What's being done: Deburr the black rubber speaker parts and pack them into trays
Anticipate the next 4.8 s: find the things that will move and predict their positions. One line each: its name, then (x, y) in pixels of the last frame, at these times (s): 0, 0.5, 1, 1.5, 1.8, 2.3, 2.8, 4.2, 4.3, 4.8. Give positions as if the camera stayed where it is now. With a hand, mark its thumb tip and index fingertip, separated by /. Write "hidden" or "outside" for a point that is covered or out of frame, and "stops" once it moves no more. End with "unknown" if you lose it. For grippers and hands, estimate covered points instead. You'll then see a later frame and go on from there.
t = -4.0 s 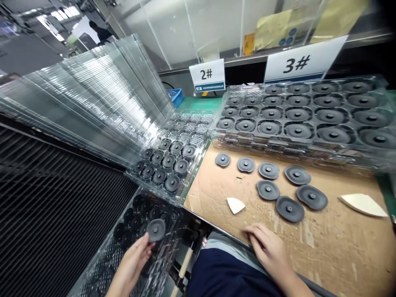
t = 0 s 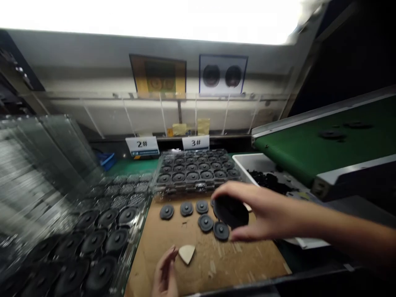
black rubber speaker disc: (231, 211) (210, 272) (160, 256) (172, 252) (185, 254) (213, 256) (214, 254) (202, 255) (200, 244) (205, 251)
cream wedge-shaped sponge: (187, 253) (187, 253) (178, 262) (191, 234) (187, 250) (210, 231) (211, 224) (201, 233) (196, 239) (219, 247)
left hand: (172, 261)/(172, 254) (213, 295)/(219, 267) (149, 261)/(158, 248) (166, 257)/(171, 243) (189, 256)/(189, 245) (211, 254)/(211, 239) (208, 254)/(212, 241) (198, 248)/(198, 237) (199, 250)/(197, 237) (205, 255)/(200, 239)
right hand: (229, 236)/(213, 200) (212, 257)/(199, 270) (181, 268)/(174, 263) (187, 239)/(182, 234) (185, 250)/(177, 251) (219, 236)/(211, 238) (216, 227)/(208, 226) (213, 234)/(204, 227) (206, 240)/(196, 236) (221, 245)/(211, 242)

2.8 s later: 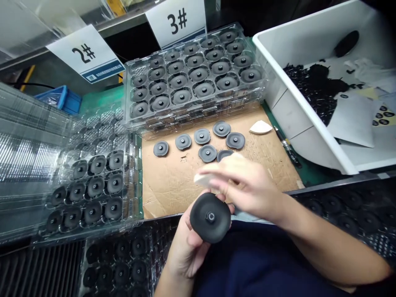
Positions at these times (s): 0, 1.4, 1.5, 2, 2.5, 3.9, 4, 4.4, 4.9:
black rubber speaker disc: (210, 218) (194, 212) (192, 198) (197, 214) (197, 207) hidden hidden (204, 229) (196, 206)
cream wedge-shaped sponge: (204, 179) (187, 196) (178, 212) (219, 207) hidden (188, 209) (197, 200) (215, 181) (229, 195)
left hand: (197, 235)/(209, 191) (185, 212)/(190, 185) (188, 213)/(190, 184) (195, 229)/(191, 192) (197, 226)/(195, 192) unknown
right hand: (213, 185)/(198, 183) (206, 199)/(191, 187) (192, 217)/(174, 209) (221, 207)/(205, 204) (185, 236)/(168, 241) (203, 223)/(187, 226) (193, 220)/(172, 229) (216, 183)/(203, 180) (229, 197)/(225, 193)

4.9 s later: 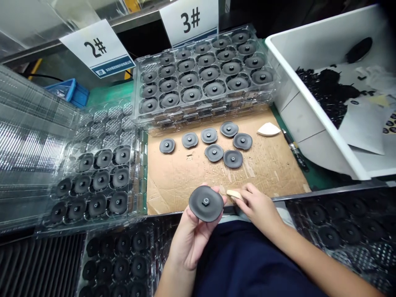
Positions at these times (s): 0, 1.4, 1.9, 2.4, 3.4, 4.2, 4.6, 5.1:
black rubber speaker disc: (206, 203) hidden (202, 221) (214, 212) (255, 235) (268, 227) (266, 224) (325, 237)
cream wedge-shaped sponge: (234, 195) (198, 218) (201, 183) stops
right hand: (236, 196)/(230, 192) (211, 219)/(199, 223) (206, 182)/(197, 179) (239, 202)/(230, 196) (283, 245)/(275, 240) (286, 233)/(286, 231) (305, 228)/(296, 221) (330, 227)/(326, 235)

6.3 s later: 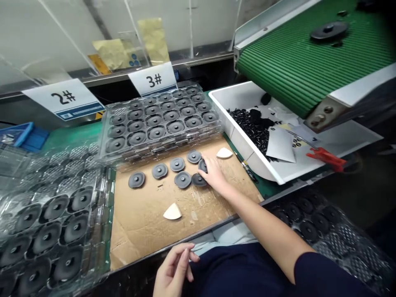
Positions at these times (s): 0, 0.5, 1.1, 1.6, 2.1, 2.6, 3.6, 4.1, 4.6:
black rubber speaker disc: (204, 166) (172, 265) (132, 255) (148, 243) (179, 246) (179, 253) (159, 250) (174, 254) (172, 257)
cream wedge-shaped sponge: (173, 212) (173, 212) (170, 224) (140, 259) (165, 222) (171, 217) (149, 264) hidden hidden
left hand: (191, 249)/(194, 246) (169, 236)/(179, 241) (108, 272)/(123, 244) (138, 248)/(146, 222) (164, 257)/(172, 218) (159, 267)/(171, 222) (153, 257)/(158, 225) (156, 270)/(167, 226) (146, 276)/(171, 228)
right hand: (197, 166)/(199, 155) (169, 290)/(135, 248) (170, 226)/(167, 219) (130, 256)/(118, 262) (176, 237)/(164, 241) (176, 220)/(162, 220) (143, 266)/(133, 271) (167, 245)/(158, 244) (154, 237)/(139, 241)

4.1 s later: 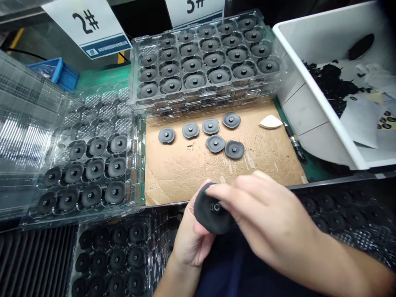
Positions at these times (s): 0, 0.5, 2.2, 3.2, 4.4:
black rubber speaker disc: (214, 209) (213, 210) (204, 220) (192, 201) outside
cream wedge-shaped sponge: hidden hidden (204, 194) (198, 170) (198, 169)
left hand: (210, 220)/(208, 182) (201, 223)/(212, 185) (186, 218)/(208, 185) (197, 215)/(158, 181) outside
right hand: (227, 201)/(210, 197) (212, 190)/(192, 189) (199, 191)/(181, 200) (205, 178)/(198, 164) (223, 206)/(225, 204)

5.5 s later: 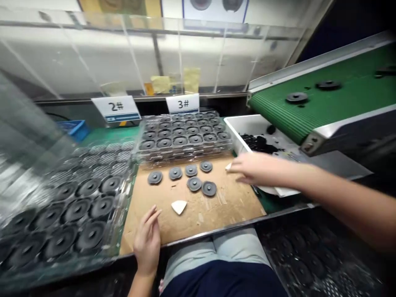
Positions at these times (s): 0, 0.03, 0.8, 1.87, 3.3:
black rubber speaker disc: (296, 98) (296, 98) (237, 144) (140, 215) (176, 209)
cream wedge-shaped sponge: (179, 207) (179, 207) (179, 207) (173, 226) (178, 195)
left hand: (158, 223)/(161, 213) (160, 218)/(162, 209) (179, 207)/(179, 200) (132, 223)/(143, 211) (163, 213)/(175, 198)
right hand: (237, 181)/(230, 176) (242, 168)/(235, 162) (238, 150)/(225, 129) (172, 217)/(170, 218) (182, 192)/(174, 193)

